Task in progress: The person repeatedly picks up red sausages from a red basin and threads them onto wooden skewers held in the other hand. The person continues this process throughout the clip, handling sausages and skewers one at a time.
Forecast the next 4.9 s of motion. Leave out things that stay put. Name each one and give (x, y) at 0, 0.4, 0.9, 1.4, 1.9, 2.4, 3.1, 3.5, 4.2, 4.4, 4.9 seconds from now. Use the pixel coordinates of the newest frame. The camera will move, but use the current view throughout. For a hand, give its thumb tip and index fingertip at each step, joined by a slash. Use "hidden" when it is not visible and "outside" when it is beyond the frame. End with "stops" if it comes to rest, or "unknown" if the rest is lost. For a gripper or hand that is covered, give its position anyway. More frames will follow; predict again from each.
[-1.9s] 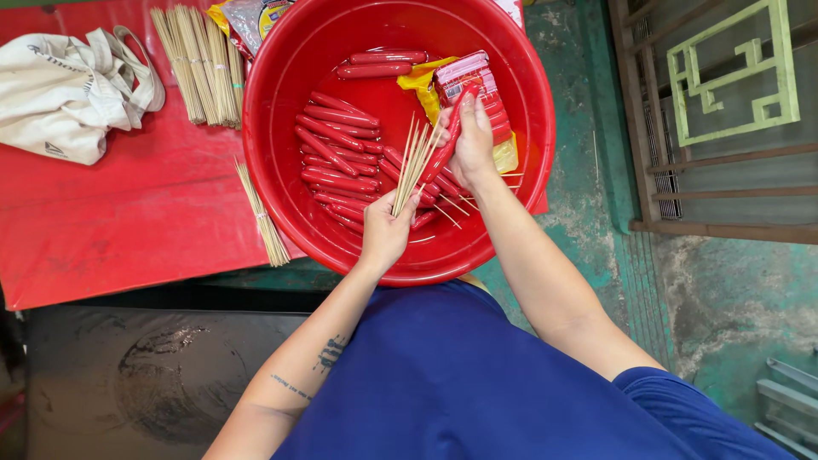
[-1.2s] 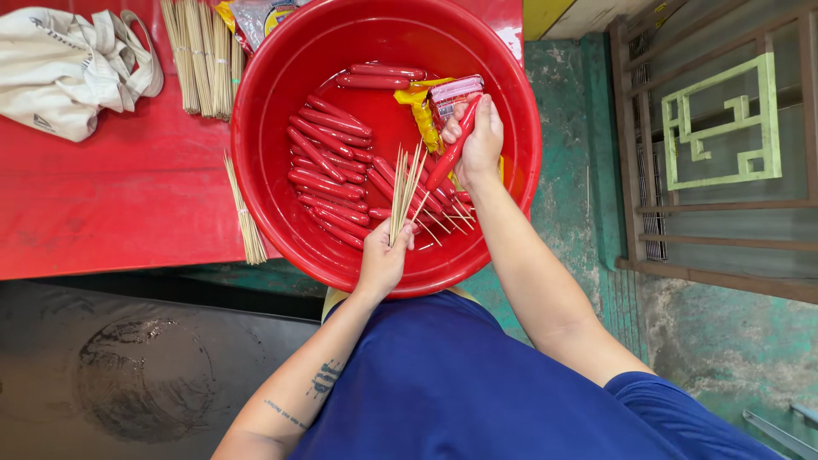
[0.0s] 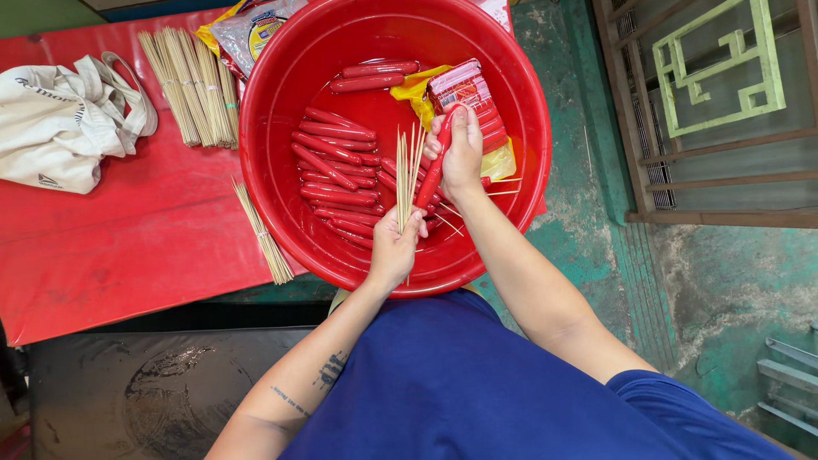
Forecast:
bunch of wooden skewers: (406, 181) (410, 181) (399, 173) (369, 182) (351, 179) (331, 189) (334, 184) (340, 180) (373, 180) (376, 181) (380, 180)
red sausage: (367, 82) (367, 82) (367, 82) (367, 82) (367, 82) (367, 82) (365, 112) (365, 99) (440, 71) (443, 74) (432, 94)
wooden skewer: hidden hidden hidden (379, 162) (380, 158) (357, 169) (358, 165) (364, 162) (402, 167) (405, 169) (405, 179)
left hand: (419, 212)/(425, 215) (420, 216)/(430, 212) (402, 207)/(410, 212) (377, 208)/(382, 206) (374, 199)/(371, 201) (357, 213)/(353, 210) (353, 201)/(356, 194) (359, 205)/(360, 196) (388, 203)/(391, 201) (392, 206)/(394, 204) (395, 206)/(398, 205)
right hand: (461, 109)/(448, 112) (467, 105)/(460, 104) (452, 118)/(448, 97) (427, 184)/(423, 160) (425, 181)/(427, 162) (408, 139)/(407, 124) (392, 113)/(391, 106) (381, 117)/(384, 118) (431, 100)/(425, 97) (432, 105)/(426, 100) (425, 132)/(419, 121)

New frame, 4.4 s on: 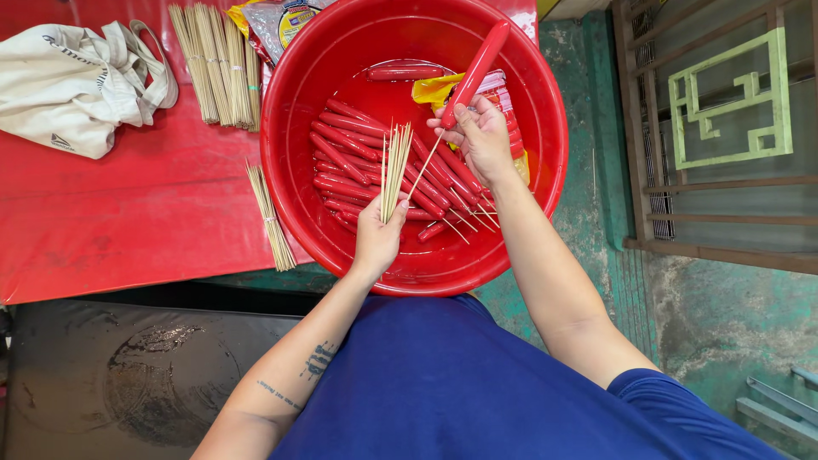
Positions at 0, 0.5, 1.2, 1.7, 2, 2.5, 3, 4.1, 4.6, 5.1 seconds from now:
bunch of wooden skewers: (394, 175) (398, 174) (410, 185) (408, 185) (412, 178) (414, 180) (412, 185) (406, 181) stops
red sausage: (476, 74) (462, 94) (469, 123) (462, 123) (452, 135) (457, 138) (460, 133) (444, 143) stops
wooden skewer: (424, 166) (423, 176) (426, 190) (423, 190) (423, 195) (422, 195) (423, 195) (420, 203) stops
left hand: (407, 201)/(409, 199) (410, 202)/(413, 202) (415, 208)/(417, 204) (413, 209)/(415, 205) (418, 203)/(419, 201) (416, 204)/(418, 196) (412, 209)/(414, 207) (415, 211)/(421, 216) stops
right hand: (459, 105)/(453, 99) (449, 130)/(444, 119) (486, 99)/(470, 99) (474, 100)/(462, 102) (464, 114)/(452, 116) (472, 109)/(462, 106) (469, 107)/(466, 106) (464, 106)/(455, 107) stops

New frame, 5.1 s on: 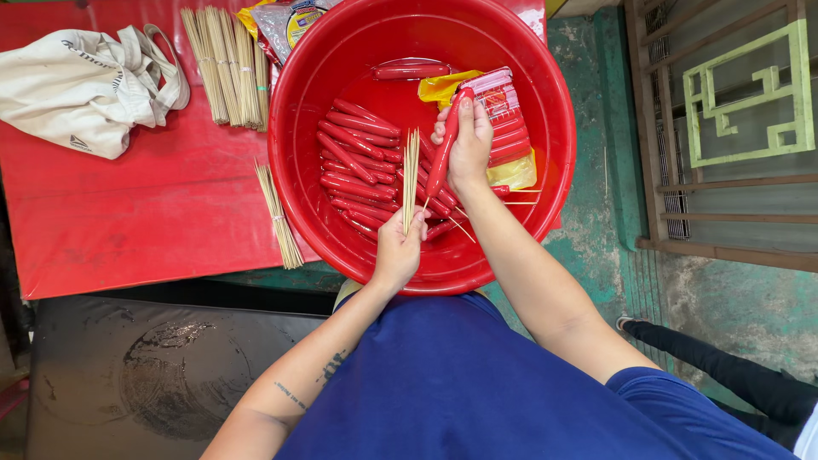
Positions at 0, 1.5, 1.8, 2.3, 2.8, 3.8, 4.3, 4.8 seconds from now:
bunch of wooden skewers: (410, 183) (418, 180) (395, 175) (389, 180) (377, 169) (367, 168) (385, 174) (384, 177)
red sausage: (446, 143) (456, 150) (471, 140) (468, 169) hidden hidden hidden hidden
red sausage: (412, 72) (412, 72) (412, 72) (412, 72) (412, 72) (395, 76) (450, 69) (450, 73)
wooden skewer: (426, 204) (434, 209) (480, 211) hidden hidden hidden hidden hidden
wooden skewer: hidden hidden hidden (406, 161) (402, 156) (390, 155) (412, 162) (411, 169)
left hand: (422, 213)/(430, 217) (433, 211)/(440, 206) (402, 200)/(404, 204) (401, 205)/(401, 200) (393, 195)/(395, 188) (382, 190)/(384, 188) (396, 198)/(401, 200) (395, 202)/(400, 203)
right hand: (468, 101)/(457, 105) (480, 108)/(465, 106) (467, 113)/(464, 94) (450, 173)/(458, 159) (439, 150)/(457, 145) (416, 95)/(419, 77) (443, 87)/(439, 85) (444, 93)/(442, 85)

